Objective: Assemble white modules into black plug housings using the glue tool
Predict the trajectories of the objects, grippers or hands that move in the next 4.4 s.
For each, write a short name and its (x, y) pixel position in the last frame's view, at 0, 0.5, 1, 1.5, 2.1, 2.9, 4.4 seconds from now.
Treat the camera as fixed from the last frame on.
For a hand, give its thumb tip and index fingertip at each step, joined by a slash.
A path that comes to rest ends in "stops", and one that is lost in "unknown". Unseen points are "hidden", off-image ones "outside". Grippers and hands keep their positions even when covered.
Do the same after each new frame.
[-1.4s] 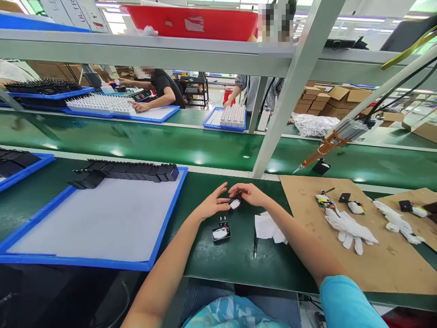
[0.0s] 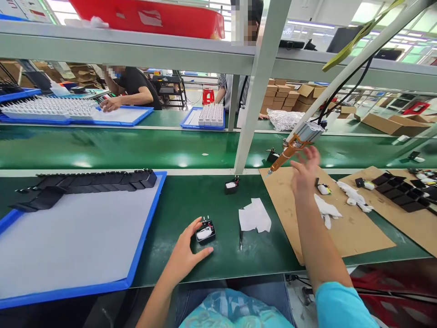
black plug housing with white module: (205, 233) (210, 235) (214, 239) (216, 239) (218, 238) (212, 234) (212, 233)
gold glue dispenser gun: (292, 148) (287, 161) (269, 188) (274, 188) (261, 192) (268, 191) (289, 190)
left hand: (208, 245)/(201, 220) (216, 239)/(212, 226) (220, 243)/(215, 231) (222, 244)/(217, 231) (225, 242)/(218, 233) (217, 238)/(213, 227) (219, 229)/(221, 226)
right hand: (292, 164)/(308, 150) (274, 172)/(270, 166) (263, 210)/(249, 193) (262, 211)/(250, 200) (258, 213)/(242, 197) (272, 209)/(247, 196) (288, 209)/(266, 198)

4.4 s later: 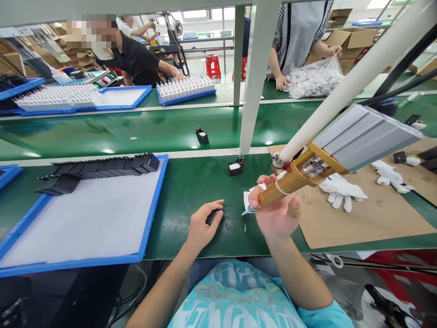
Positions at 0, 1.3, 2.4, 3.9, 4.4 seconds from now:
black plug housing with white module: (213, 216) (191, 222) (179, 194) (211, 225) (208, 223)
black plug housing with white module: (202, 137) (202, 137) (166, 140) (220, 170) (220, 170)
gold glue dispenser gun: (300, 175) (297, 176) (301, 170) (292, 118) (292, 118)
left hand: (220, 211)/(223, 209) (183, 208)/(196, 203) (177, 136)/(167, 124) (224, 231)/(217, 211) (225, 233)/(217, 212)
right hand: (297, 196)/(270, 182) (300, 194)/(277, 177) (302, 195)/(282, 174) (216, 219)/(211, 215) (216, 216)/(214, 216)

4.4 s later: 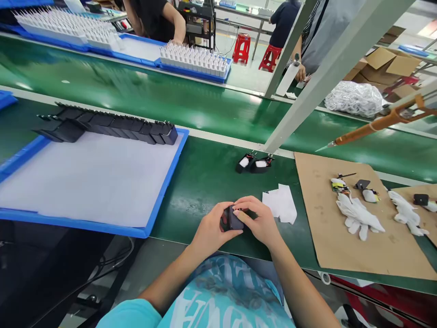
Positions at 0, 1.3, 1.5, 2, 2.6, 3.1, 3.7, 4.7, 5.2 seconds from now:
black plug housing with white module: (232, 219) (242, 225) (234, 227) (237, 233) (241, 235) (240, 232) (238, 229) (90, 138) (55, 118)
left hand: (238, 230)/(234, 206) (216, 211)/(214, 196) (217, 211)/(216, 198) (216, 209)/(218, 199) (253, 242)/(249, 216) (249, 237)/(245, 214) (237, 233)/(241, 212) (99, 145)/(95, 138) (85, 120)/(74, 127)
right hand: (236, 211)/(233, 211) (236, 245)/(236, 233) (233, 246)/(235, 230) (244, 249)/(242, 239) (252, 227)/(235, 226) (249, 226)/(235, 224) (245, 233)/(246, 222) (232, 226)/(228, 224) (238, 211)/(233, 204)

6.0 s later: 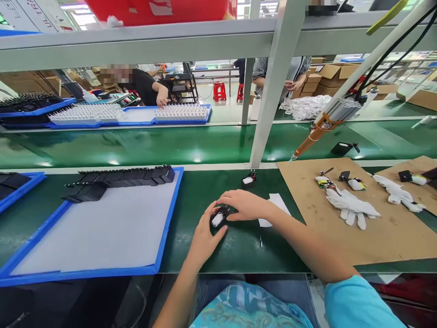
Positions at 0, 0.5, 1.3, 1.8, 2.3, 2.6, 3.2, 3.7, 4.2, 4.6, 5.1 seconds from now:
black plug housing with white module: (218, 219) (223, 225) (222, 236) (229, 236) (229, 237) (232, 234) (237, 238) (225, 231) (230, 226) (235, 226) (237, 227)
gold glue dispenser gun: (322, 127) (322, 127) (308, 174) (296, 186) (294, 188) (292, 188) (291, 192) (304, 191) (315, 185) (318, 183) (317, 182)
left hand: (223, 226)/(217, 204) (230, 236)/(234, 216) (228, 238)/(222, 228) (234, 241)/(230, 229) (236, 241)/(231, 229) (239, 238)/(233, 226) (246, 241)/(239, 229) (233, 236)/(230, 221) (229, 229)/(235, 223) (231, 233)/(238, 221) (234, 232)/(237, 219)
right hand: (230, 216)/(219, 205) (317, 149)/(327, 137) (293, 188)/(276, 172) (283, 209)/(263, 190) (285, 210)/(262, 192) (287, 212)/(262, 192) (289, 217)/(259, 201) (306, 213)/(278, 190) (314, 209)/(288, 193) stops

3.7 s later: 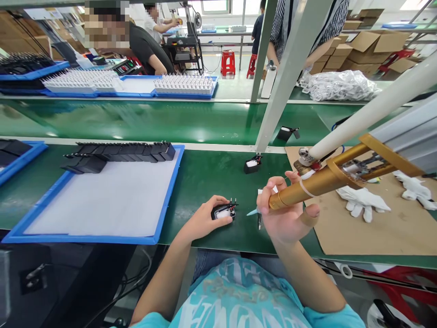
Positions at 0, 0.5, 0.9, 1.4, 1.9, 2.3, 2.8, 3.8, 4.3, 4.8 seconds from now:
black plug housing with white module: (223, 212) (229, 208) (234, 209) (236, 210) (228, 211) (229, 215) (172, 191) (71, 163) stops
black plug housing with white module: (285, 134) (285, 134) (285, 134) (285, 134) (285, 134) (285, 134) (285, 134) (285, 134) (221, 130) (236, 215)
gold glue dispenser gun: (328, 179) (339, 173) (343, 172) (343, 171) (339, 172) (340, 172) (342, 175) (337, 166) (352, 162) (345, 165)
left hand: (231, 217)/(229, 202) (227, 210)/(234, 205) (229, 214)/(237, 203) (232, 214)/(237, 202) (221, 200)/(226, 197) (221, 198)/(233, 199) (173, 188)/(167, 176) (192, 132)/(195, 115) (212, 148)/(210, 144) (237, 225)/(237, 199)
right hand: (320, 204)/(287, 175) (329, 200)/(298, 179) (330, 200)/(300, 181) (330, 199)/(298, 181) (327, 197)/(301, 180) (323, 197)/(303, 178) (325, 198)/(304, 171) (315, 192)/(295, 176) (315, 193)/(305, 175) (310, 190)/(306, 175)

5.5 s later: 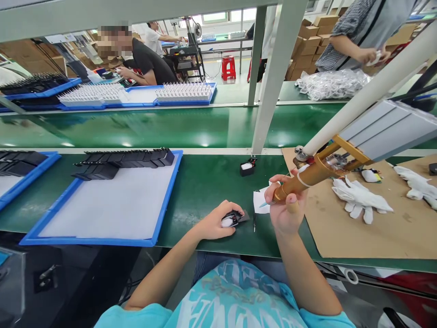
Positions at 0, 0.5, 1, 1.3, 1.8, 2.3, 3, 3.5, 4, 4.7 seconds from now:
black plug housing with white module: (231, 220) (227, 220) (222, 222) (222, 219) (220, 219) (221, 216) (223, 220) (220, 215) (217, 209) (224, 203)
gold glue dispenser gun: (319, 169) (318, 169) (304, 175) (298, 174) (299, 174) (296, 175) (288, 177) (291, 174) (304, 170) (313, 170)
left hand: (231, 229)/(244, 217) (233, 224)/(232, 210) (227, 227)/(224, 216) (231, 224)/(227, 211) (228, 224)/(225, 212) (230, 222)/(226, 210) (237, 224)/(232, 209) (230, 220)/(224, 209) (229, 214)/(229, 197) (222, 208)/(232, 198)
right hand: (290, 192)/(292, 174) (290, 192)/(292, 173) (279, 199)/(268, 174) (273, 200)/(260, 175) (273, 199)/(258, 189) (273, 201)/(256, 176) (265, 202)/(247, 185) (269, 199)/(254, 175) (291, 194)/(274, 176) (298, 193)/(283, 176)

